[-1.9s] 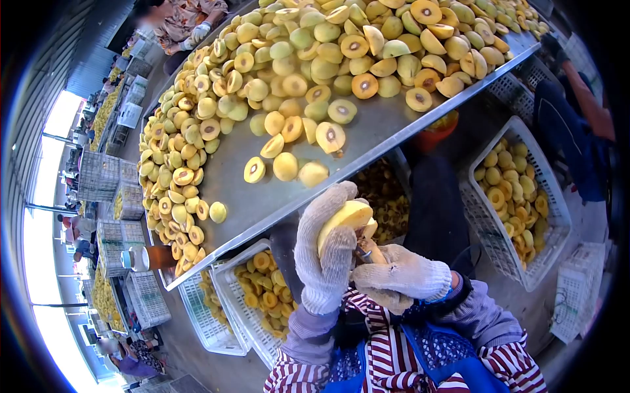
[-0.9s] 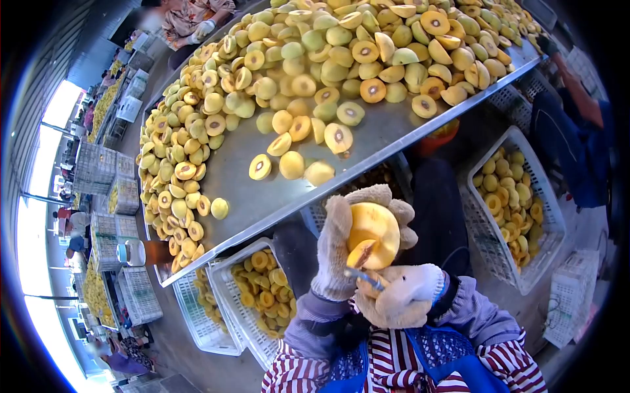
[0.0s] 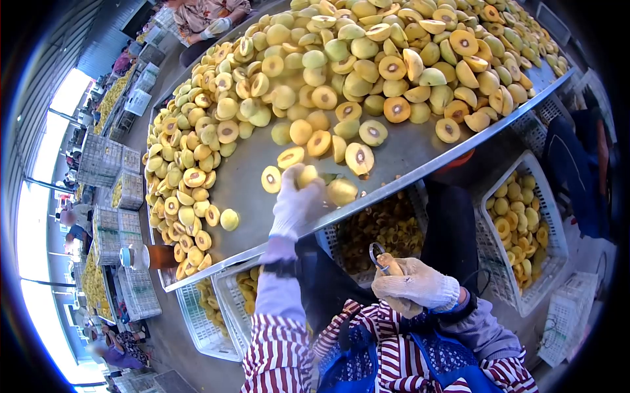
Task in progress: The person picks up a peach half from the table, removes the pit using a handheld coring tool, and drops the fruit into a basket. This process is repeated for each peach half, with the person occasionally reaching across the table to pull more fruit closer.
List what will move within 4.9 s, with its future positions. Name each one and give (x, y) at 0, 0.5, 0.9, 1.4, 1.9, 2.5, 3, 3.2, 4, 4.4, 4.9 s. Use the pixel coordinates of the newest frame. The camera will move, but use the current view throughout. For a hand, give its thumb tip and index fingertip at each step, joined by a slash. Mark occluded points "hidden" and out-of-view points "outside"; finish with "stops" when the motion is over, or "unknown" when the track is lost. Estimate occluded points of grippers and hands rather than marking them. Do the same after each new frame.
wooden-handled coring tool: (386, 262) (382, 253) (408, 243) (385, 267) (381, 276) (396, 280) (404, 297) (404, 301) (397, 270) (395, 255) (392, 252)
yellow peach half: (306, 177) (357, 245) (375, 264) (366, 263) (379, 277) (405, 268) (424, 287) (424, 299) hidden hidden hidden
yellow peach half: (341, 192) (341, 192) (341, 192) (341, 192) (341, 192) (341, 192) (341, 192) (341, 192) (347, 191) (332, 175) (385, 236)
left hand: (316, 181)/(300, 175) (323, 233)/(349, 207) (352, 249)/(360, 223) (322, 248)/(342, 219) (345, 266)/(355, 231) (383, 244)/(391, 227) (417, 287)/(417, 252) (383, 276)/(412, 247) (340, 190)/(343, 181) (337, 169)/(325, 160) (355, 220)/(389, 207)
right hand: (372, 286)/(383, 293) (364, 269)/(363, 264) (384, 261)/(393, 242) (370, 289)/(375, 274) (366, 294)/(369, 281) (378, 301)/(385, 309) (404, 299)/(400, 313) (407, 318)/(410, 331) (390, 291)/(385, 291) (381, 271)/(381, 267) (380, 269)/(381, 257)

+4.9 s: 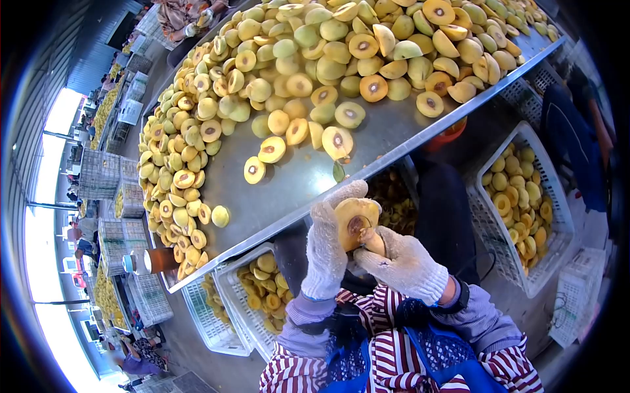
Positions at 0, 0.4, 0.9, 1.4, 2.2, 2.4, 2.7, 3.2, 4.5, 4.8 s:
wooden-handled coring tool: (369, 238) (378, 263) (374, 295) (413, 185) (410, 180) (409, 180) (407, 189) (372, 244) (376, 280) (374, 283)
yellow peach half: (355, 222) (375, 240) (321, 246) hidden hidden hidden hidden hidden hidden hidden
yellow peach half: (296, 132) (296, 132) (296, 132) (296, 132) (316, 136) (308, 143) (291, 165) (348, 237) (347, 279) (352, 283)
yellow peach half: (254, 170) (254, 170) (254, 170) (252, 170) hidden hidden hidden (289, 185) stops
left hand: (314, 207)/(360, 190) (352, 219)/(372, 208) (279, 218)/(328, 206) (256, 188)/(241, 181) (320, 124)/(312, 111) (318, 150)/(310, 128) (274, 164)/(288, 146) (318, 231)/(343, 195) (313, 284)/(334, 237) (321, 286)/(336, 244)
right hand: (355, 256)/(359, 244) (363, 288)/(372, 298) (371, 322)/(383, 326) (409, 202)/(417, 216) (406, 193)/(413, 209) (404, 194)/(404, 209) (399, 202)/(399, 213) (358, 266)/(360, 248) (358, 303)/(365, 283) (356, 304)/(363, 286)

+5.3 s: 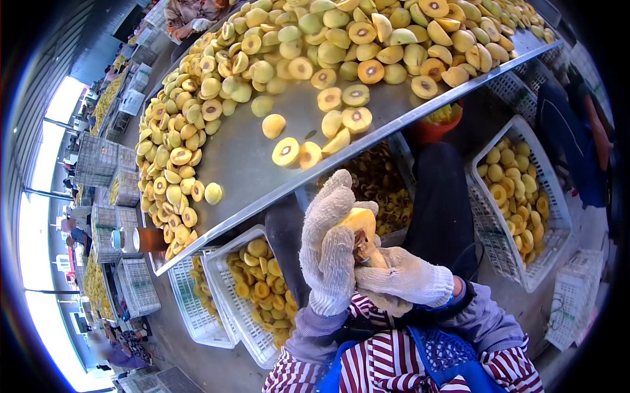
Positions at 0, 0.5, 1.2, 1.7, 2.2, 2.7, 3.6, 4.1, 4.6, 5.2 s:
wooden-handled coring tool: (372, 255) (384, 259) (367, 246) (373, 212) (363, 216) (358, 215) (374, 222) (362, 233) (334, 262) (294, 240)
yellow peach half: (358, 228) (381, 228) (364, 218) (250, 230) hidden hidden hidden hidden hidden hidden
yellow peach half: (285, 151) (285, 151) (285, 151) (285, 151) (292, 145) (341, 194) (370, 192) (362, 206) (325, 245) (266, 234)
left hand: (338, 235)/(345, 194) (379, 239)/(390, 201) (331, 201)/(373, 194) (256, 221)/(245, 211) (303, 140)/(289, 130) (309, 185)/(333, 165) (362, 188)/(361, 169) (357, 193)/(358, 177) (291, 226)/(344, 208) (256, 226)/(264, 208)
right hand: (355, 275)/(358, 287) (392, 266)/(392, 283) (375, 255)/(376, 281) (369, 237)/(381, 252) (348, 229)/(349, 237) (343, 228)/(346, 232) (357, 238)/(361, 247) (351, 244)/(358, 269) (340, 270)/(332, 292) (297, 248)/(300, 271)

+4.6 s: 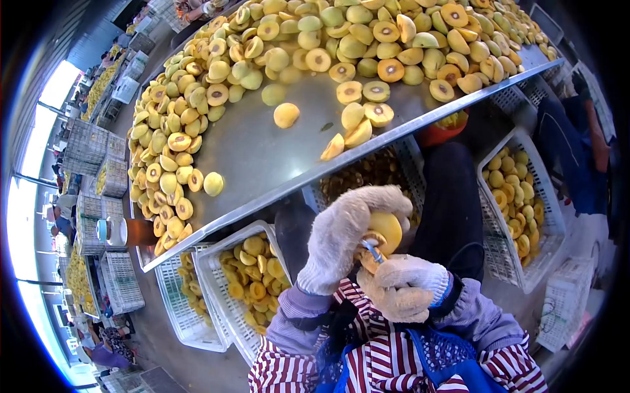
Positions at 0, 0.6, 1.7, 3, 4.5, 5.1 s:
wooden-handled coring tool: (375, 255) (329, 232) (398, 206) (403, 236) (409, 200) (413, 202)
yellow peach half: (382, 234) (280, 230) hidden hidden hidden hidden
yellow peach half: (333, 147) (333, 147) (337, 139) (433, 193) hidden hidden
yellow peach half: (352, 116) (352, 116) (352, 116) (352, 116) (392, 189) (388, 183)
left hand: (355, 210)/(391, 196) (280, 216)/(286, 197) (346, 142)/(326, 131) (421, 165)/(433, 174) (389, 159)/(395, 154) (382, 149)/(388, 149)
right hand: (381, 264)/(374, 288) (332, 241)/(334, 267) (389, 219)/(384, 225) (407, 251)/(396, 270) (400, 214)/(394, 211) (403, 217)/(402, 205)

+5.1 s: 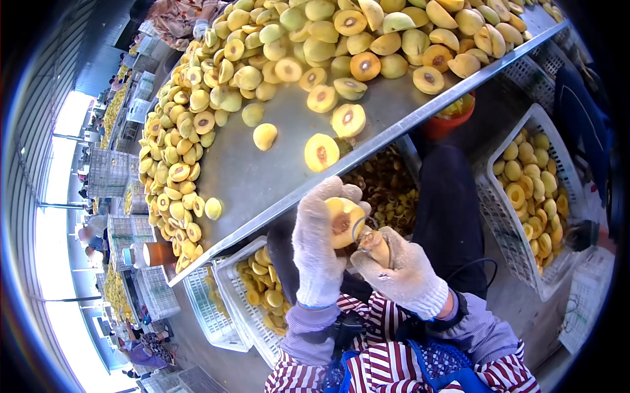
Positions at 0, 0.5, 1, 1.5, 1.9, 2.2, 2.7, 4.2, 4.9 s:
wooden-handled coring tool: (372, 242) (367, 247) (378, 257) (379, 266) (353, 274) (366, 243) (371, 236) (372, 270) (459, 244)
yellow peach half: (343, 222) (352, 230) (377, 234) (359, 242) (346, 248) hidden hidden hidden hidden
yellow peach half: (321, 152) (321, 152) (321, 152) (321, 152) (321, 152) (321, 152) (324, 142) (351, 248) hidden
left hand: (305, 204)/(336, 186) (319, 219)/(340, 192) (366, 221)/(371, 200) (387, 237)/(382, 212) (303, 213)/(352, 204) (258, 237)/(247, 231) (333, 143)/(313, 129) (364, 236)/(362, 212) (231, 255)/(210, 243)
right hand: (353, 262)/(361, 243) (347, 266)/(362, 255) (367, 279)/(360, 299) (384, 268)/(373, 293) (363, 298)/(357, 314) (361, 274)/(371, 286) (354, 254)/(366, 258) (365, 290)/(374, 306) (452, 278)/(446, 287)

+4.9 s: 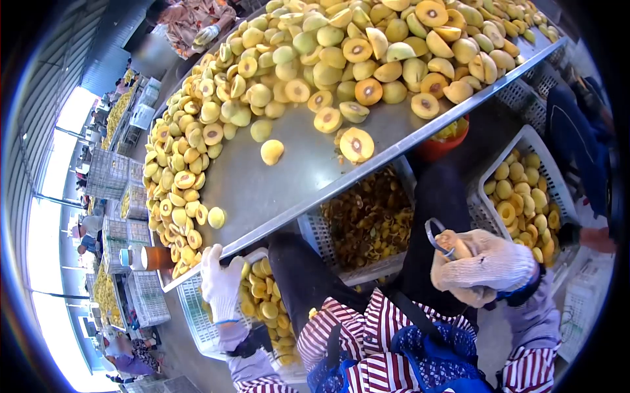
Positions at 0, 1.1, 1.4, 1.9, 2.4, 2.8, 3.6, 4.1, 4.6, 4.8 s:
wooden-handled coring tool: (448, 243) (422, 193) (418, 192) (411, 192) (413, 192) (417, 190) (396, 239) (359, 280) (356, 286) (383, 254)
yellow peach half: hidden hidden hidden hidden hidden hidden (251, 220) (334, 271) (343, 272) (344, 261)
handful of peach halves: hidden (382, 57) (336, 137) (335, 152) (310, 173) (294, 175) stops
left hand: (234, 261)/(214, 248) (403, 52)/(378, 62) (350, 122)/(343, 113) (367, 68)/(340, 53) (326, 145)/(325, 142) (374, 94)/(360, 80) (246, 215)/(251, 189) (294, 265)/(325, 227) (314, 258)/(339, 229) (340, 260)/(333, 224)
right hand: (442, 270)/(438, 282) (413, 205)/(412, 208) (411, 208)/(413, 211) (402, 204)/(405, 214) (405, 208)/(403, 213) (408, 205)/(409, 214) (387, 255)/(386, 258) (343, 305)/(357, 286) (336, 306)/(335, 298) (365, 270)/(361, 261)

